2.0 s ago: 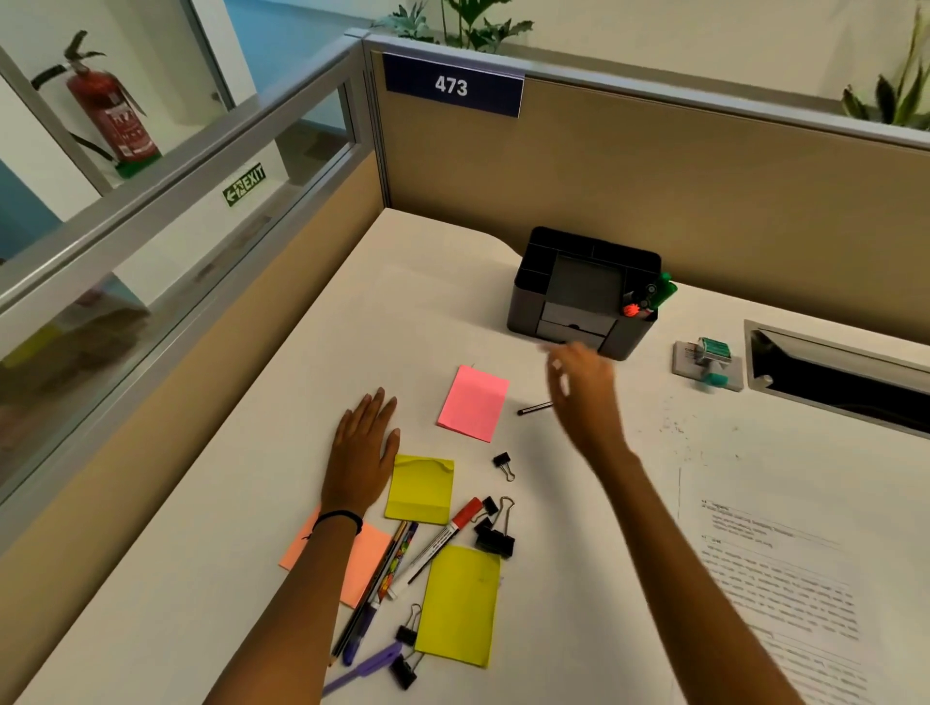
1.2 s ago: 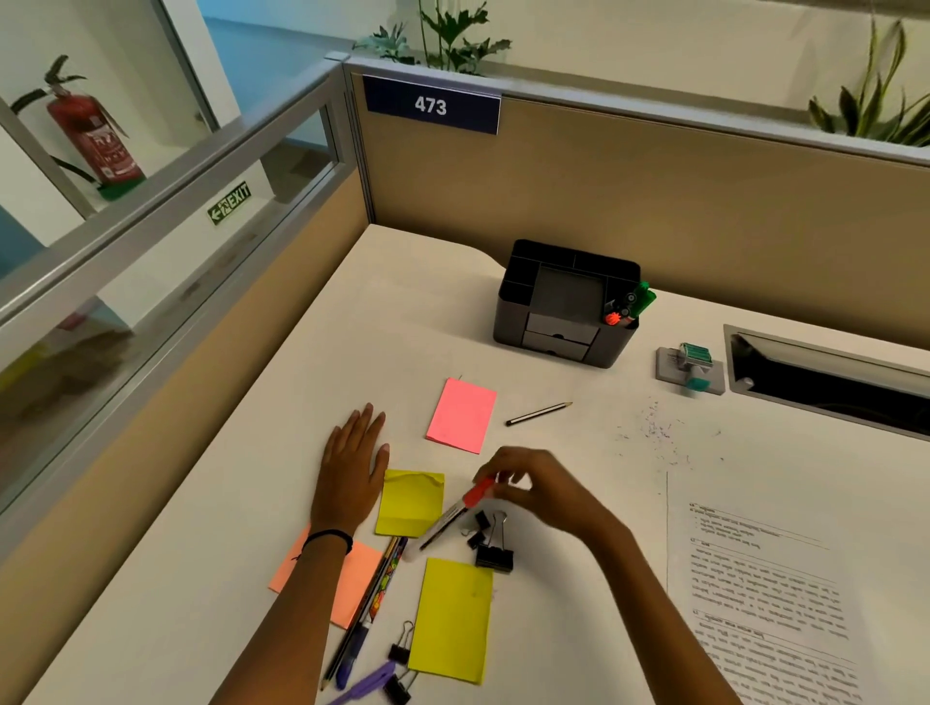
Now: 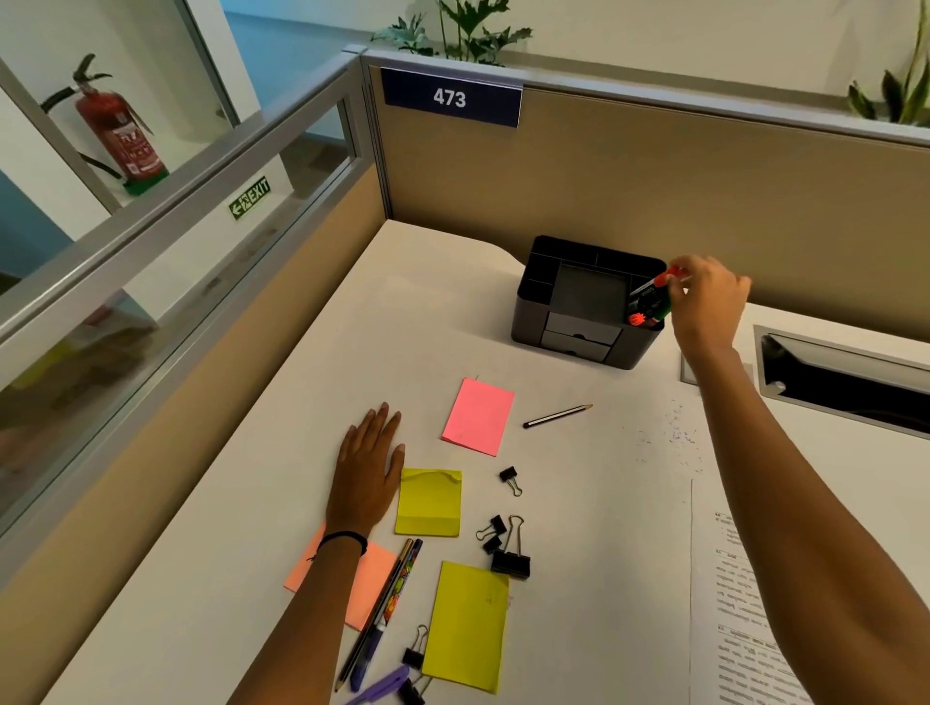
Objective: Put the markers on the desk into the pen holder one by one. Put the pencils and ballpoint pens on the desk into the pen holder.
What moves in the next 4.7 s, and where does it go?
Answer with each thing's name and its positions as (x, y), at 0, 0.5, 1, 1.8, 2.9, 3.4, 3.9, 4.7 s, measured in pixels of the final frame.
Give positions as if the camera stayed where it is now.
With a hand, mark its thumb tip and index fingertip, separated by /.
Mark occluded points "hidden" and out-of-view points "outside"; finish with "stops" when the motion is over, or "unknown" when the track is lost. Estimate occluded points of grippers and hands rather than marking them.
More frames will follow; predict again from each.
long dark pencil: (373, 613) (373, 613) (395, 571) (427, 586) (615, 295) (564, 282) (551, 277) (551, 277)
colorful pen with blue cap: (387, 613) (387, 613) (387, 613) (421, 618) (443, 588) stops
right hand: (674, 272)/(677, 266) (535, 385)/(520, 366) (384, 636)/(354, 633) (395, 619)/(386, 613) (640, 302)/(643, 288) (567, 272)/(564, 268) (535, 361)/(525, 354) (422, 610)/(405, 598)

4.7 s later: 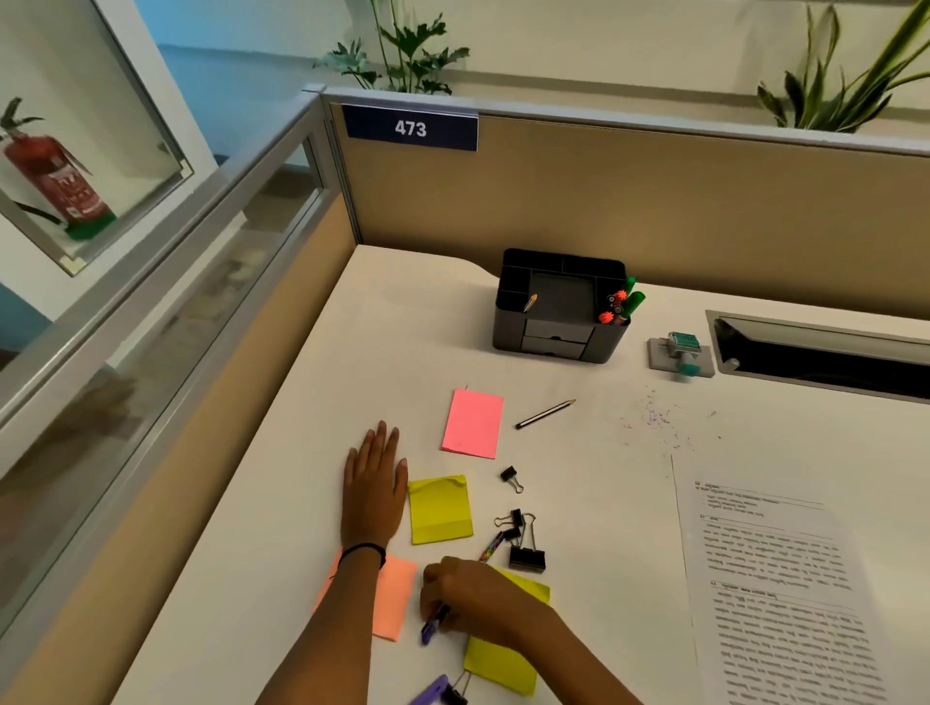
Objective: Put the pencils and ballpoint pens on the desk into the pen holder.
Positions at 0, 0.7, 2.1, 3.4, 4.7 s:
colorful pen with blue cap: (462, 587) (558, 295) (527, 287) stops
short striped pencil: (545, 414) (545, 414) (543, 422) (526, 307) (523, 309)
purple ballpoint pen: (427, 695) (427, 695) (427, 695) (427, 695) outside
left hand: (406, 456)/(395, 436) (402, 449)/(395, 434) (403, 450)/(396, 433) (403, 454)/(394, 431) (402, 496)/(393, 453)
right hand: (448, 611)/(430, 603) (556, 299)/(558, 288) (564, 419)/(561, 420) (545, 314)/(535, 304) (437, 665)/(426, 651)

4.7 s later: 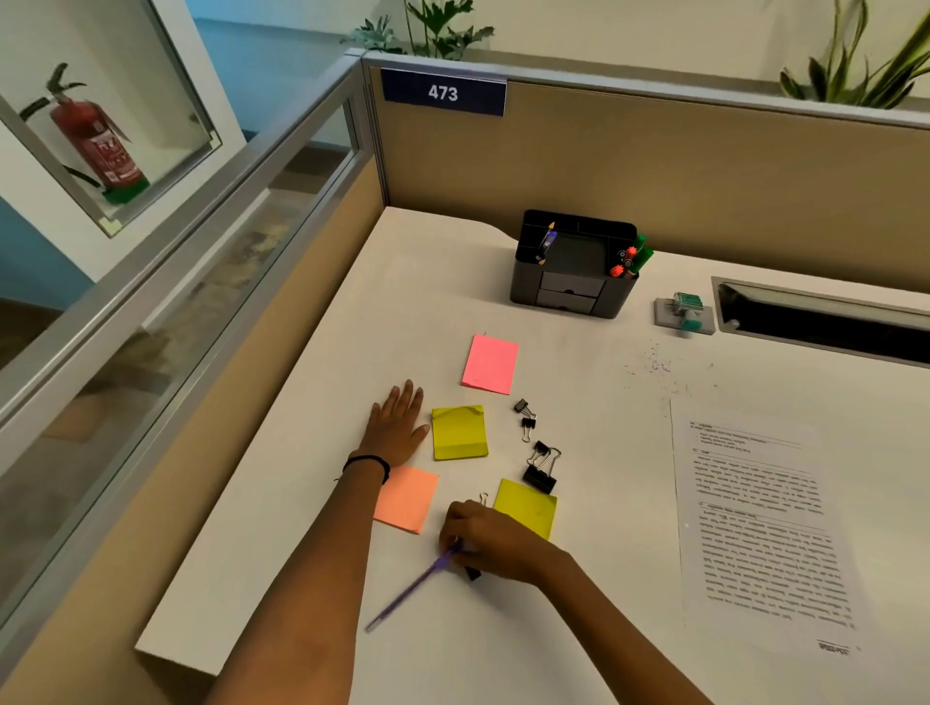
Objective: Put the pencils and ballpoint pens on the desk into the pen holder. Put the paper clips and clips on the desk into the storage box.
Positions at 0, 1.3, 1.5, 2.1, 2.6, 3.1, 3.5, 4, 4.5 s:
purple ballpoint pen: (414, 586) (552, 236) (547, 243) (546, 252) stops
clear plastic drawer: (571, 285) (571, 285) (571, 285) (571, 285) (565, 284) (572, 296) (543, 330) (495, 363) (491, 380)
left hand: (425, 422)/(418, 386) (438, 392)/(423, 379) (435, 402)/(422, 377) (436, 393)/(423, 369) (436, 392)/(422, 367) (436, 393)/(424, 367) (469, 384)/(469, 359) (484, 387)/(469, 359) (477, 405)/(465, 374)
right hand: (455, 552)/(445, 542) (577, 220)/(574, 217) (560, 228)/(556, 224) (577, 264)/(569, 258) (578, 293)/(575, 295) (570, 294)/(578, 314) (549, 346)/(548, 347) (535, 407)/(547, 402) (524, 469)/(542, 449)

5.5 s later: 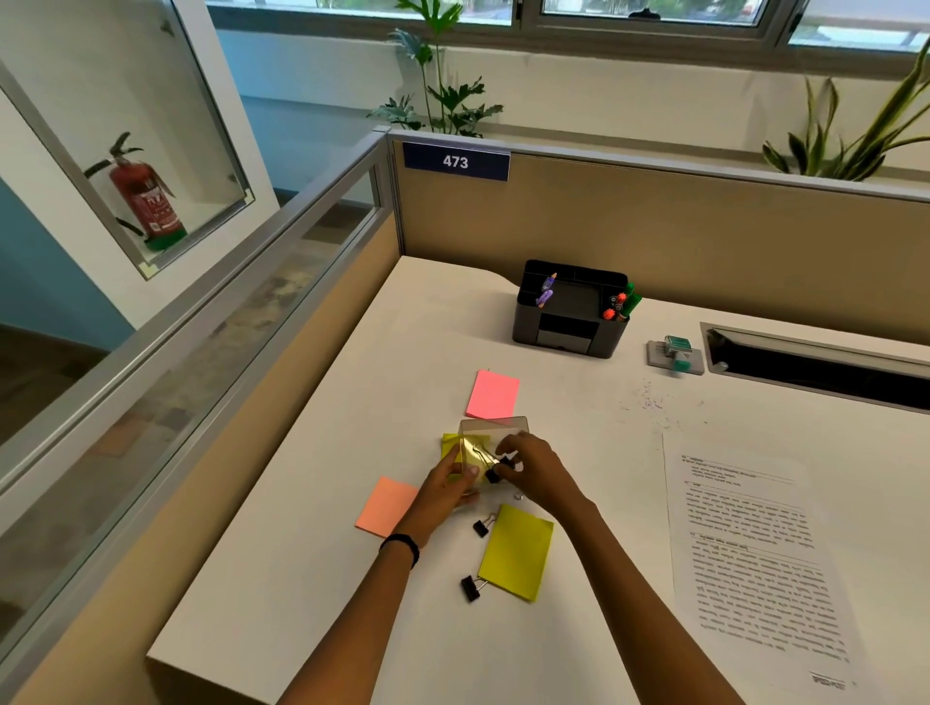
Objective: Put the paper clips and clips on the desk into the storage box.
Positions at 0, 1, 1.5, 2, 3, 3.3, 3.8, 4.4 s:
clear plastic drawer: (493, 445) (480, 445) (481, 436) (479, 420) (484, 425) (480, 424) (483, 425) (481, 433)
large black binder clip: (497, 470) (477, 459) (480, 451) (476, 435) (482, 437) (479, 436) (482, 439) (479, 447)
small black binder clip: (527, 453) (527, 453) (527, 452) (527, 451) (505, 429) (501, 428) (504, 429) (496, 439)
small black binder clip: hidden (547, 468) (514, 454) (505, 440) (509, 445) (505, 443) (510, 445) (502, 455)
left hand: (476, 469)/(464, 441) (460, 461)/(451, 437) (462, 450)/(452, 427) (459, 435)/(446, 414) (461, 435)/(450, 419) (458, 434)/(446, 418) (461, 436)/(449, 419) (458, 448)/(450, 426)
right hand: (499, 467)/(499, 453) (547, 474)/(541, 459) (517, 455)/(507, 447) (522, 455)/(527, 443) (536, 426)/(526, 421) (518, 449)/(513, 439) (518, 424)/(516, 419) (511, 445)/(501, 440)

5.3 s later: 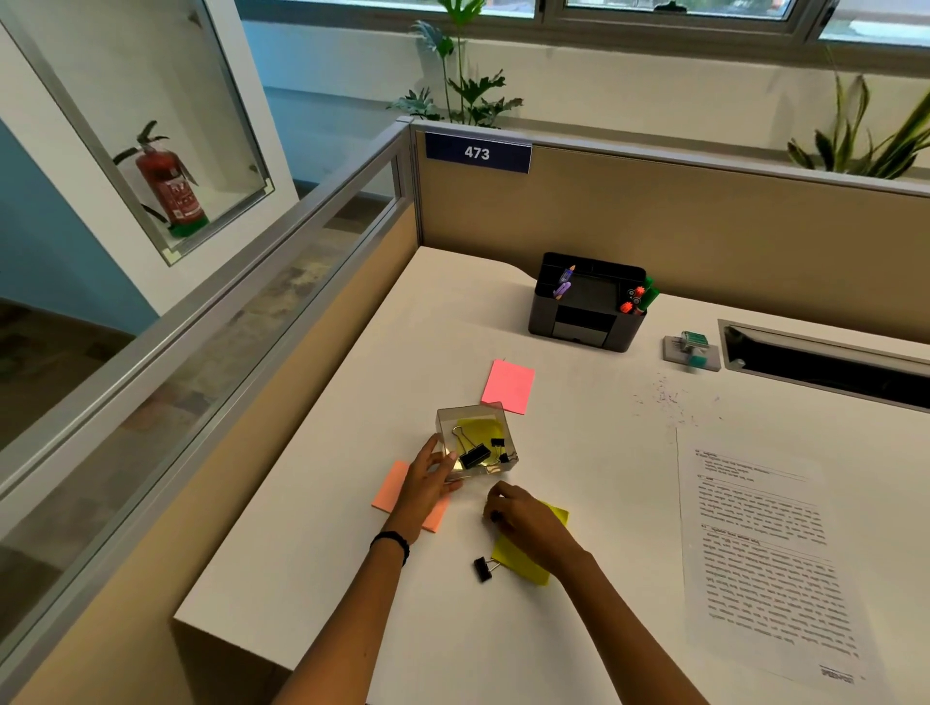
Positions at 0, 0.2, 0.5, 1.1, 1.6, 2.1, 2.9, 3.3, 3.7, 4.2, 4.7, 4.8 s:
clear plastic drawer: (477, 439) (477, 436) (476, 438) (472, 437) (483, 437) (487, 436) (506, 420) (517, 411) (509, 386) (557, 357) (584, 343) (585, 341)
large black binder clip: (474, 455) (476, 452) (476, 453) (473, 453) (482, 450) (486, 447) (504, 433) (516, 423) (511, 395) (557, 364) (581, 346) (581, 343)
small black binder clip: (497, 442) (499, 438) (498, 439) (497, 442) (507, 440) (512, 438) hidden hidden (535, 385) (580, 357) (605, 346) (605, 343)
small black binder clip: (503, 458) (505, 454) (506, 454) (510, 454) (512, 455) (516, 453) hidden hidden (539, 399) (585, 368) (607, 357) (607, 355)
small black binder clip: (496, 515) (499, 500) (506, 446) hidden hidden hidden hidden hidden hidden hidden hidden hidden
medium black binder clip: (482, 570) (482, 570) (482, 570) (482, 570) (481, 570) (483, 571) (527, 414) (535, 415) (505, 372) (552, 344) (584, 328) (583, 325)
left hand: (452, 457)/(441, 435) (455, 451)/(443, 432) (452, 452)/(444, 433) (445, 451)/(442, 437) (456, 447)/(452, 434) (460, 447)/(457, 431) (480, 425)/(478, 411) (491, 417)/(488, 403) (487, 390)/(487, 375) (530, 340)/(520, 328) (548, 320)/(551, 288) (544, 317)/(551, 288)
right hand: (497, 513)/(484, 512) (493, 502)/(486, 498) (502, 454)/(496, 444) (487, 493)/(477, 482) (485, 568)/(469, 548) (489, 584)/(470, 565) (522, 421)/(519, 408) (535, 418)/(528, 405) (561, 388)/(562, 381) (594, 365)/(576, 370) (618, 353)/(601, 356) (617, 350)/(601, 354)

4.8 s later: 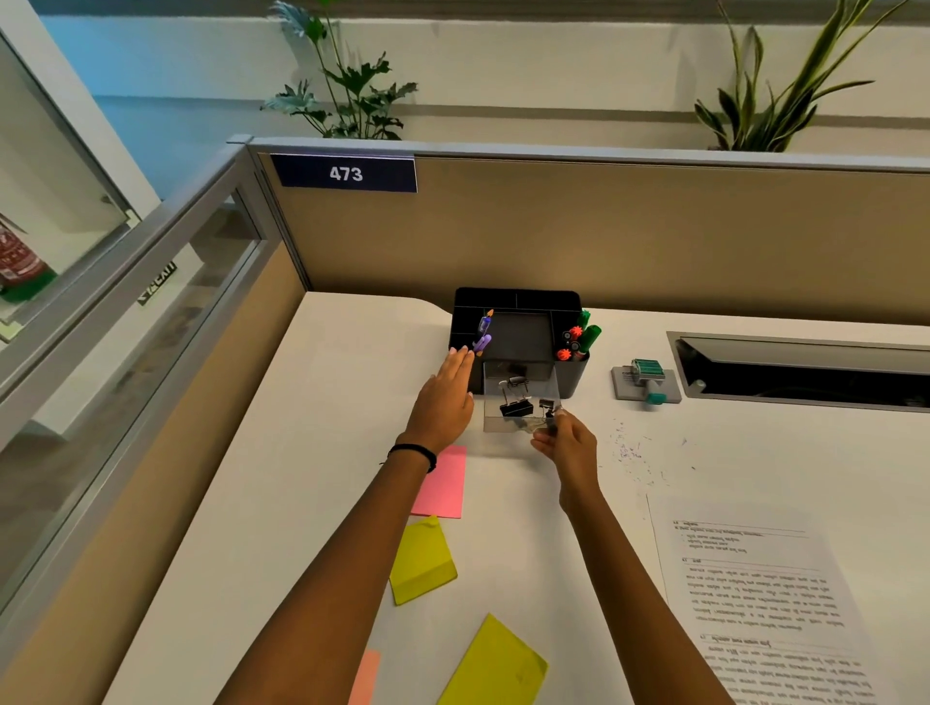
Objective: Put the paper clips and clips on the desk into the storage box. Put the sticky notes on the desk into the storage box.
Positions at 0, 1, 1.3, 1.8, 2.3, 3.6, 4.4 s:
clear plastic drawer: (522, 397) (518, 370) stops
pink sticky note pad: (440, 483) (440, 483) (440, 483) (432, 480) (444, 499) (477, 301) (477, 301)
left hand: (465, 386)/(467, 345) (456, 386)/(464, 344) (446, 411)/(452, 362) (350, 517)/(335, 471) (358, 524)/(347, 487) stops
right hand: (562, 414)/(543, 418) (535, 383)/(554, 376) (486, 431)/(486, 410) (436, 500)/(438, 442) (459, 489)/(458, 447) (502, 290)/(484, 279) (423, 570)/(418, 534)

